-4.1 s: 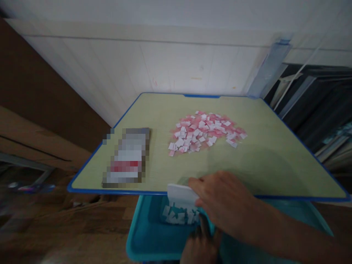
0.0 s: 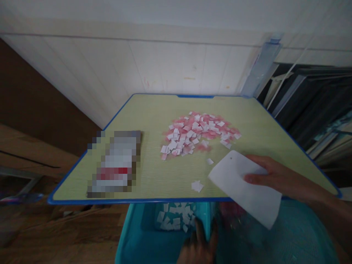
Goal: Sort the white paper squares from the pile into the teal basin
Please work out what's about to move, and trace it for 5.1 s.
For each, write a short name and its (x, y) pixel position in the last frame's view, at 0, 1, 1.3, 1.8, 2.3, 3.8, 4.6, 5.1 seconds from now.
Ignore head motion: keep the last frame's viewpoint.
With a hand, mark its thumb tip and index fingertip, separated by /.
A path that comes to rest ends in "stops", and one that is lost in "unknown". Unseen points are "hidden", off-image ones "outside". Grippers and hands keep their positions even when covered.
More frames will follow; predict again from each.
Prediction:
white plastic scraper: (245, 188) (227, 191) (223, 193) (230, 182) (221, 189) (230, 190) (212, 199) (211, 199)
white paper square: (196, 186) (186, 188) (184, 190) (185, 189) (181, 190) (175, 199) (175, 199) hidden
white paper square: hidden hidden hidden (197, 187) (185, 187) (191, 192) (173, 199) (173, 210)
left hand: (199, 239)/(215, 222) (201, 239)/(216, 221) (203, 239)/(216, 221) (203, 239)/(215, 220) (203, 240)/(216, 221) (201, 241)/(216, 221) (207, 241)/(217, 222) (207, 240)/(217, 222)
right hand: (242, 177)/(233, 170) (224, 184)/(216, 174) (220, 187)/(215, 179) (227, 173)/(218, 163) (219, 182)/(212, 174) (227, 183)/(217, 173) (214, 192)/(205, 185) (213, 192)/(204, 186)

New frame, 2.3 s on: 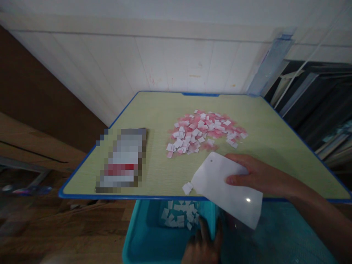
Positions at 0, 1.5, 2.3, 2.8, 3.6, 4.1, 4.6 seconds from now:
white plastic scraper: (228, 188) (237, 190) (219, 198) (218, 198) (247, 157) (227, 183) (216, 201)
white paper square: (187, 188) (181, 196) (181, 196) hidden hidden hidden hidden
white paper square: (191, 185) (197, 190) (179, 197) (180, 207) hidden hidden hidden
white paper square: (216, 161) (216, 161) (216, 161) (216, 161) (216, 161) (198, 176) (181, 199)
right hand: (226, 181)/(218, 173) (234, 183)/(222, 173) (220, 192)/(212, 184) (220, 191)/(210, 184) (260, 158)/(245, 160) (247, 184)/(230, 187) (239, 194)/(221, 199)

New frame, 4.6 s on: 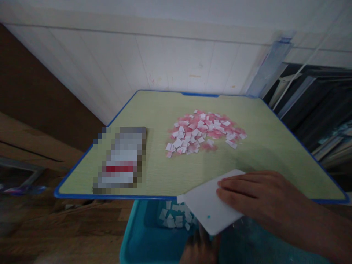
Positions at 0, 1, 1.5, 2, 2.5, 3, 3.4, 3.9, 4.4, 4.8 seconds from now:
white plastic scraper: (216, 201) (213, 198) (219, 197) (260, 157) (222, 195) (209, 219) (211, 210) (233, 162) (250, 174) (222, 162)
white paper square: hidden (238, 149) (238, 149) (237, 149) (195, 177) (177, 200) hidden hidden hidden hidden
bunch of translucent pink squares: hidden (209, 151) (209, 151) (209, 151) (209, 151) (209, 151) (209, 151) (209, 151) (216, 158) (209, 155)
right hand: (238, 194)/(220, 199) (228, 199)/(214, 197) (248, 196)/(224, 193) (283, 167)/(265, 162) (242, 204)/(221, 196) (230, 228)/(211, 214) (233, 213)/(213, 207) (255, 168)/(235, 163) (275, 178)/(251, 172) (241, 160)/(221, 159)

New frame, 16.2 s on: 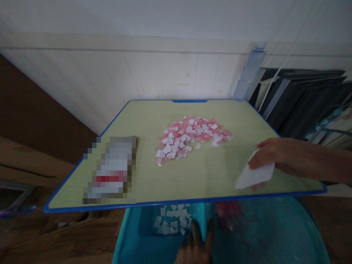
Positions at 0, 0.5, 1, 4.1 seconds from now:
white plastic scraper: (242, 159) (252, 151) (255, 161) (230, 167)

